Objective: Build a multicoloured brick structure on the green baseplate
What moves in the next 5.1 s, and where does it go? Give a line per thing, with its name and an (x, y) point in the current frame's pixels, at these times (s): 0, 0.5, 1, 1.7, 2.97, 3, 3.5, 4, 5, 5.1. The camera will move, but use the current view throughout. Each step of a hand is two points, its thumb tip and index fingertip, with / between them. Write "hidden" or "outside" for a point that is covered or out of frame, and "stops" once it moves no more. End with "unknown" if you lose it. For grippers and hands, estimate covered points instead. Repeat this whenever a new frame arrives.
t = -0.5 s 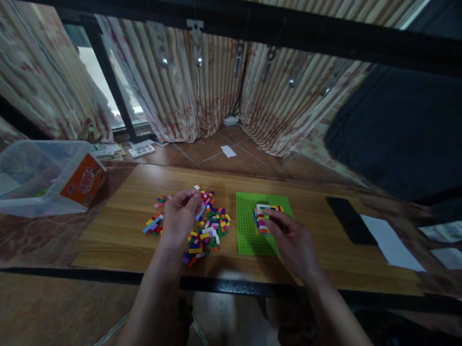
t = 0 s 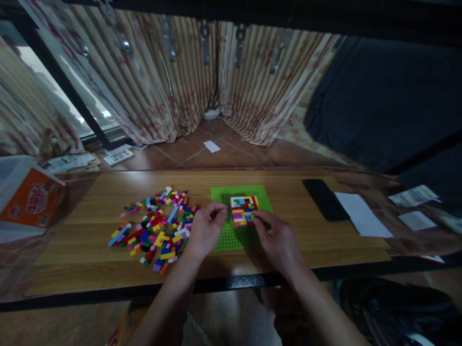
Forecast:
left hand: (226, 212)/(228, 213) (226, 213)/(231, 216) (226, 214)/(231, 217) (226, 215)/(231, 218) (226, 216)/(232, 220) (226, 216)/(232, 220) (229, 219)/(234, 222) (232, 219)/(235, 220) (148, 200)/(149, 199) (139, 201)/(139, 200)
right hand: (256, 220)/(250, 214) (251, 219)/(246, 214) (253, 219)/(249, 212) (251, 220)/(249, 215) (253, 220)/(250, 222) (253, 219)/(251, 221) (251, 220)/(248, 222) (249, 217)/(245, 220) (231, 234)/(227, 233) (205, 257)/(200, 255)

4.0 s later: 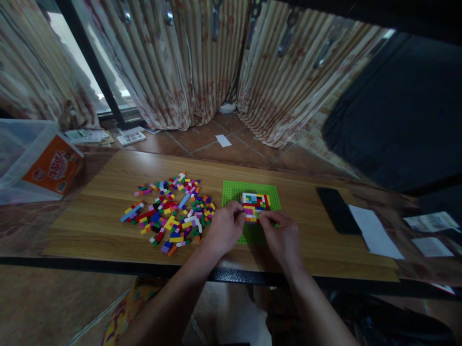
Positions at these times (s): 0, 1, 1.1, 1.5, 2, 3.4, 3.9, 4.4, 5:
small blue-purple brick: hidden hidden hidden (167, 254) (169, 241) (202, 205) (234, 203) (250, 214) (264, 215)
left hand: (244, 214)/(247, 216) (166, 182)/(166, 181) (158, 181)/(157, 180) (134, 180)/(136, 179) (132, 181)/(133, 180) (200, 195)/(199, 194) (235, 210)/(233, 211) (251, 218)/(249, 222) (240, 211)/(238, 216)
right hand: (262, 215)/(257, 218) (245, 228)/(241, 227) (216, 246)/(212, 243) (166, 260)/(164, 253) (170, 246)/(169, 233) (205, 209)/(200, 204) (235, 206)/(233, 204) (254, 213)/(249, 214) (268, 216)/(264, 218)

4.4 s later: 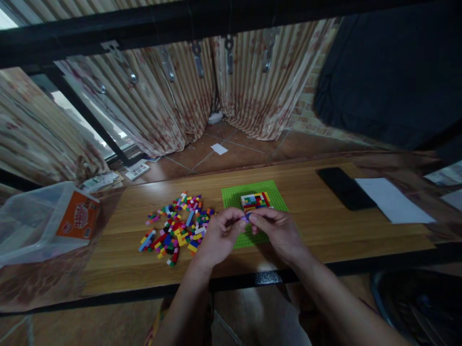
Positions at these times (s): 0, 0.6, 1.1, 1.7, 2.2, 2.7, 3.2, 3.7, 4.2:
small blue-purple brick: (247, 217) (266, 214) (260, 213) (263, 211) (262, 211) (263, 211) (262, 212) (262, 211) (249, 214)
right hand: (249, 216)/(247, 218) (268, 214)/(266, 217) (264, 212)/(261, 215) (266, 211)/(261, 215) (266, 210)/(261, 215) (266, 210)/(261, 214) (265, 211)/(261, 214) (266, 212)/(261, 215) (251, 221)/(248, 215)

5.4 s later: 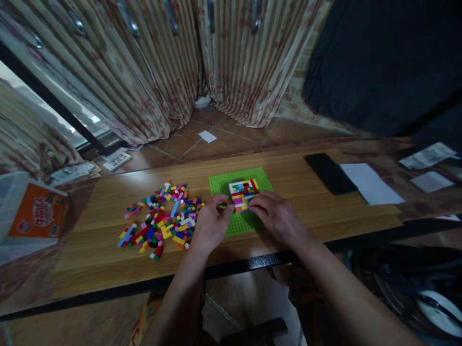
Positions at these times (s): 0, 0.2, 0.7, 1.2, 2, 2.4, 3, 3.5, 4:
left hand: (232, 205)/(231, 200) (234, 206)/(232, 198) (245, 203)/(236, 191) (244, 203)/(234, 191) (173, 192)/(169, 186) (158, 195)/(160, 191) (210, 210)/(209, 214) (200, 203)/(205, 210) (203, 206)/(204, 213)
right hand: (250, 207)/(249, 211) (251, 207)/(249, 209) (254, 207)/(249, 205) (254, 208)/(249, 203) (202, 254)/(201, 252) (186, 249)/(187, 253) (208, 214)/(209, 213) (205, 211)/(205, 210) (198, 212)/(203, 217)

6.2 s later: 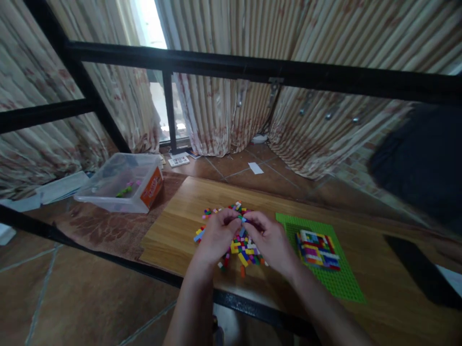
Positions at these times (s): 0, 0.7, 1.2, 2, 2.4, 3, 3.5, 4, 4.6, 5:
small light blue brick: (243, 220) (265, 227) (274, 229) (361, 244) (355, 260) (341, 259) (334, 257) (333, 258) (334, 254) (336, 254)
left hand: (242, 220)/(242, 222) (268, 227)/(267, 230) (281, 232)/(273, 237) (315, 240)/(302, 240) (316, 246)/(311, 252) (314, 245)/(311, 251) (314, 245)/(310, 253) (315, 246)/(311, 254) (317, 248)/(314, 255) (316, 248)/(314, 256)
right hand: (244, 224)/(240, 221) (265, 237)/(260, 233) (274, 231)/(270, 230) (367, 248)/(358, 242) (357, 263)/(353, 259) (342, 262)/(336, 259) (339, 261)/(335, 262) (340, 262)/(331, 259) (338, 260)/(333, 255) (339, 260)/(332, 252)

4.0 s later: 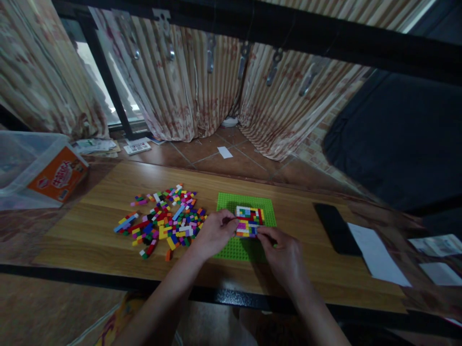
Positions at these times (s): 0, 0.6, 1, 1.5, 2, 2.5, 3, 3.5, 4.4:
left hand: (240, 223)/(237, 230) (241, 224)/(239, 231) (240, 224)/(238, 232) (244, 225)/(243, 228) (244, 233)/(249, 234) (192, 215)/(201, 217) (194, 212)/(201, 212) (233, 225)/(236, 218) (235, 227)/(241, 222)
right hand: (261, 234)/(254, 233) (260, 233)/(258, 228) (261, 232)/(257, 226) (258, 227)/(253, 225) (246, 230)/(246, 230) (262, 218)/(263, 214) (269, 220)/(269, 218) (264, 231)/(260, 229) (263, 230)/(260, 224)

